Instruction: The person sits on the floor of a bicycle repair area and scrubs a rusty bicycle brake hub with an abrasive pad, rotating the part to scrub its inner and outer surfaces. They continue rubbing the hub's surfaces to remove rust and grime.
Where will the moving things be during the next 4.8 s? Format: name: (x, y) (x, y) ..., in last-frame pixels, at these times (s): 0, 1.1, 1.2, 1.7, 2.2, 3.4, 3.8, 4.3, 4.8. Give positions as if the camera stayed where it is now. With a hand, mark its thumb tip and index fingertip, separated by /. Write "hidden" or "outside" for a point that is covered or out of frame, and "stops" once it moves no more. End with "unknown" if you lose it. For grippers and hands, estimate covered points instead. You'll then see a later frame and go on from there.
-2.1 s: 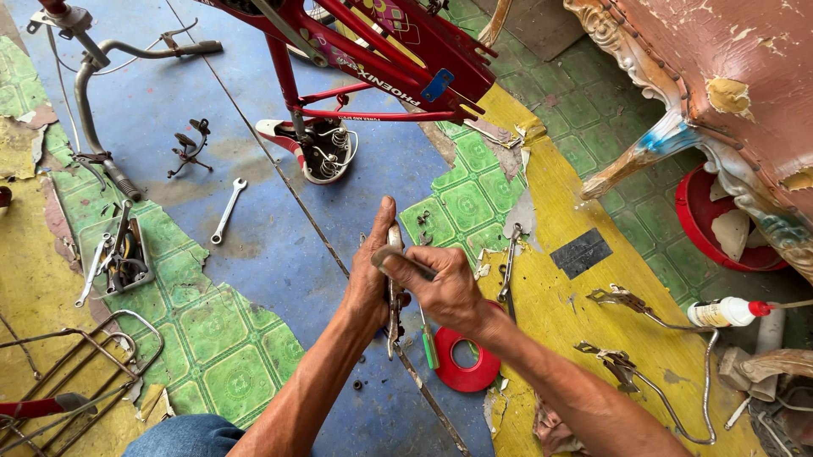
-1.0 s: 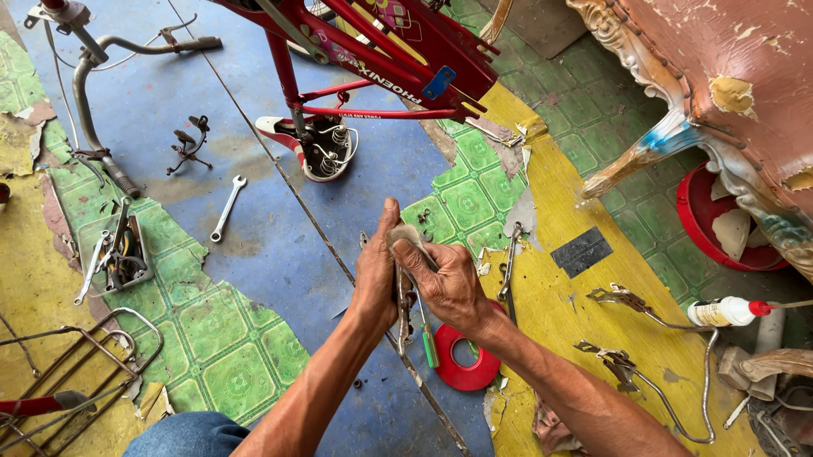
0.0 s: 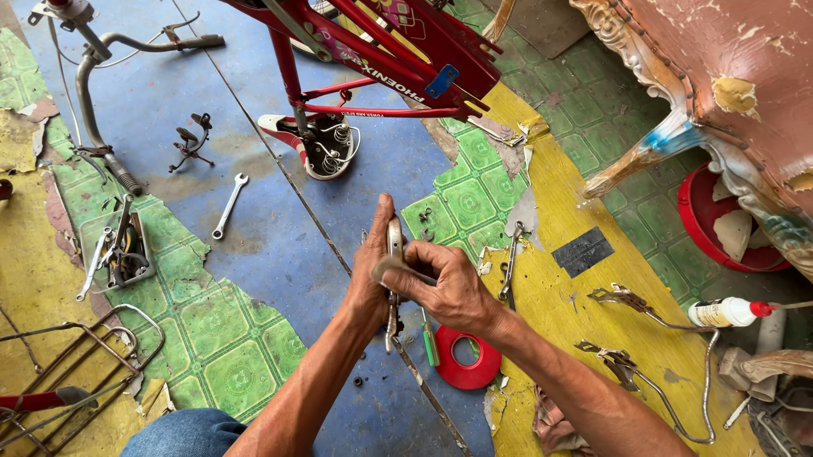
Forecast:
rusty metal brake hub cover: (394, 269) (407, 233) (406, 230) (401, 230) (404, 235) (365, 209) (372, 216) (375, 218) (382, 222)
small gray abrasive pad: (393, 268) (454, 217) (454, 219) (451, 219) (450, 214) (412, 245) (414, 243) stops
left hand: (382, 199)/(397, 236) (375, 200)/(400, 200) (370, 200)/(398, 199) (365, 199)/(395, 195) (378, 207)/(399, 205) (296, 185)/(361, 162) (307, 188)/(372, 164) (314, 192)/(378, 170) (324, 191)/(388, 176)
right hand: (388, 277)/(406, 284) (447, 222)/(432, 227) (444, 224)/(432, 233) (442, 226)/(433, 229) (437, 215)/(433, 216) (407, 248)/(424, 226) (404, 251)/(406, 259) (402, 252)/(411, 253) (405, 249)/(423, 248)

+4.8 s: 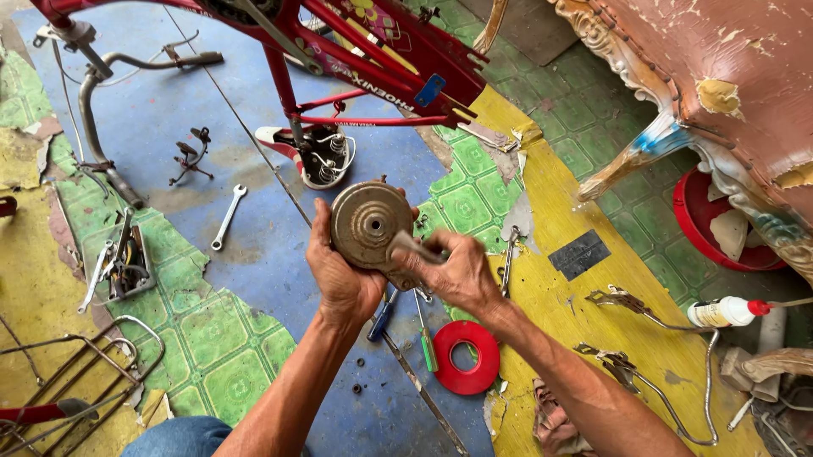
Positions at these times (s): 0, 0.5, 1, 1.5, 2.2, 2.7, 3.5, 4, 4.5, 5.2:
rusty metal brake hub cover: (373, 230) (398, 246) (407, 248) (391, 248) (395, 256) (389, 255) (396, 257) (394, 259) (399, 261) (406, 266)
small gray abrasive pad: (406, 245) (429, 227) (459, 209) (445, 219) (442, 223) (427, 239) (439, 230) (432, 245) (441, 234) (435, 238)
left hand: (316, 201)/(379, 185) (346, 205)/(404, 203) (333, 205)/(417, 205) (335, 202)/(404, 203) (349, 207)/(408, 217) (345, 206)/(405, 218) (355, 206)/(400, 225) (353, 206)/(409, 222) (362, 207)/(415, 229) (367, 208)/(414, 229)
right hand: (398, 256)/(417, 255) (414, 232)/(426, 215) (451, 206)/(441, 212) (435, 224)/(430, 222) (425, 226)/(428, 233) (413, 244)/(420, 241) (423, 235)/(430, 240) (418, 248)/(429, 243) (426, 242)/(439, 249) (426, 243)/(430, 241)

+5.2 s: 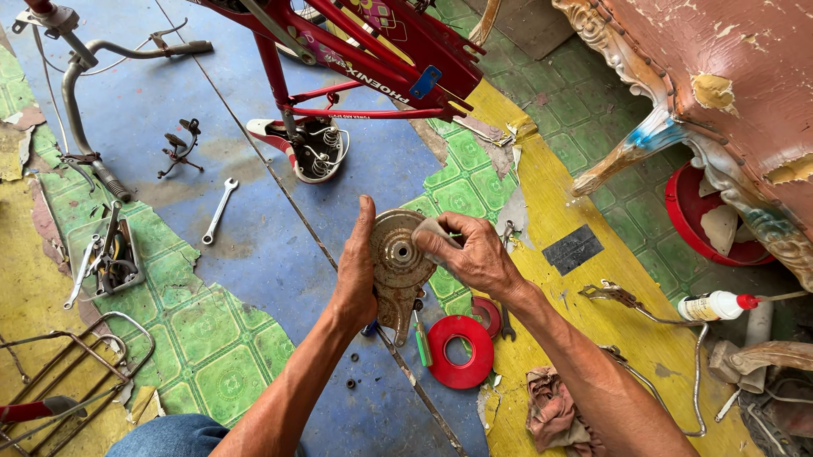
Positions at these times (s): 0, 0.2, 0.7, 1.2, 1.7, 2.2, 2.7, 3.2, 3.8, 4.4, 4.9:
rusty metal brake hub cover: (400, 260) (407, 261) (413, 240) (416, 248) (419, 240) (423, 238) (409, 252) (418, 244) (409, 270) (404, 271) (412, 279)
small gray abrasive pad: (429, 232) (444, 215) (453, 209) (439, 220) (429, 251) (418, 266) (416, 227) (452, 212) (432, 222) (428, 219) (434, 222)
left hand: (360, 202)/(409, 224) (383, 210)/(414, 228) (439, 251)/(439, 207) (431, 254)/(435, 213) (410, 264)/(428, 213) (408, 268)/(428, 216) (420, 263)/(421, 221) (438, 262)/(438, 227) (403, 224)/(396, 228) (389, 222)/(425, 239) (379, 228)/(430, 267)
right hand: (420, 237)/(425, 236) (430, 218)/(431, 231) (446, 212)/(432, 219) (436, 216)/(418, 212) (422, 236)/(412, 205) (416, 247)/(415, 205) (418, 228)/(420, 215) (451, 206)/(443, 220) (437, 216)/(426, 241) (432, 217)/(422, 234) (418, 220)/(412, 228)

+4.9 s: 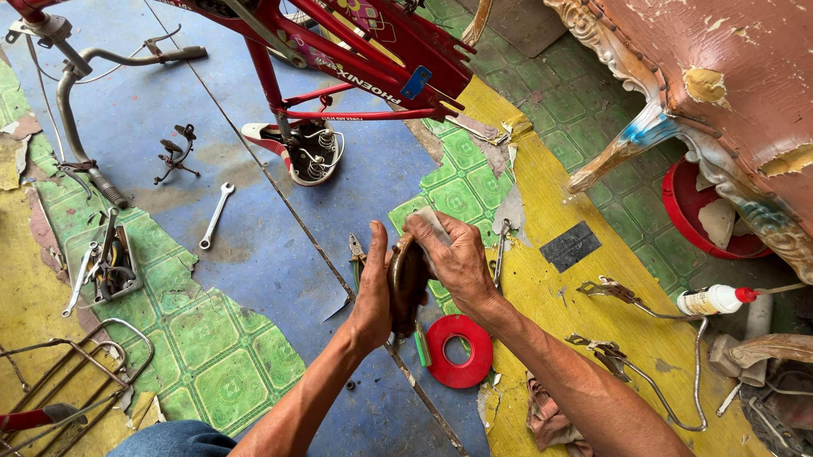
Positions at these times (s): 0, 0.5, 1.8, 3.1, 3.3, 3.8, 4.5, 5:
rusty metal brake hub cover: (406, 279) (409, 283) (405, 264) (397, 253) (399, 257) (403, 262) (392, 256) (399, 259)
small gray abrasive pad: (428, 222) (421, 222) (416, 227) (412, 238) (419, 233) (417, 231) (409, 238) (416, 234)
left hand: (372, 229)/(425, 267) (380, 228)/(428, 257) (390, 251)/(415, 224) (427, 265)/(397, 213) (441, 287)/(397, 216) (445, 291)/(412, 223) (429, 269)/(397, 210) (431, 265)/(402, 215)
right hand: (411, 220)/(406, 228) (414, 223)/(401, 232) (417, 222)/(402, 230) (405, 257)/(402, 212) (412, 237)/(407, 226) (408, 236)/(399, 226) (403, 251)/(397, 222) (411, 239)/(404, 222)

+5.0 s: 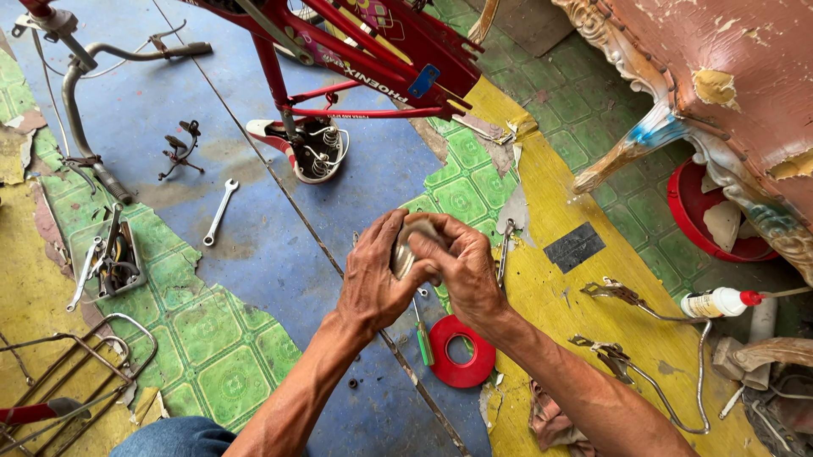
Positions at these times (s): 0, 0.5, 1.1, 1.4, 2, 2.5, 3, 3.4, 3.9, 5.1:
rusty metal brake hub cover: (404, 258) (405, 254) (400, 249) (397, 244) (402, 256) (407, 244) (406, 250) (408, 250) (407, 243) (412, 240)
left hand: (436, 263)/(407, 214) (434, 256)/(412, 214) (425, 249)/(403, 208) (424, 252)/(400, 206) (438, 278)/(403, 208) (396, 240)/(399, 207) (404, 245)/(402, 208) (406, 248)/(405, 210) (396, 242)/(401, 208) (398, 249)/(408, 215)
right hand: (416, 238)/(410, 220) (415, 231)/(411, 218) (415, 239)/(414, 205) (411, 247)/(410, 206) (414, 233)/(412, 206) (407, 247)/(411, 203) (410, 235)/(412, 200) (415, 233)/(413, 203) (408, 245)/(411, 207) (418, 229)/(411, 211)

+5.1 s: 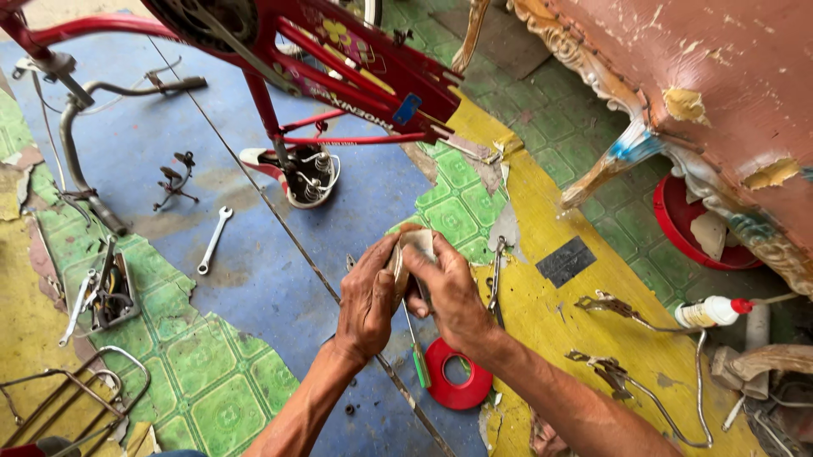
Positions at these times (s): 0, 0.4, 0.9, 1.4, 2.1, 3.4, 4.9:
rusty metal brake hub cover: (400, 261) (398, 272) (391, 289) (377, 290) (389, 302) (379, 291) (382, 290)
small gray abrasive pad: (418, 244) (411, 250) (436, 243) (430, 243) (420, 250) (412, 268) (420, 262)
left hand: (386, 271)/(397, 237) (386, 272)/(399, 239) (340, 244)/(417, 252) (315, 231)/(401, 242) (340, 233)/(413, 264) (333, 242)/(394, 250) (343, 244)/(394, 248)
right hand: (406, 250)/(399, 233) (402, 253)/(398, 231) (434, 244)/(431, 236) (429, 247)/(425, 248) (414, 256)/(412, 255) (405, 277)/(398, 242) (408, 280)/(401, 239)

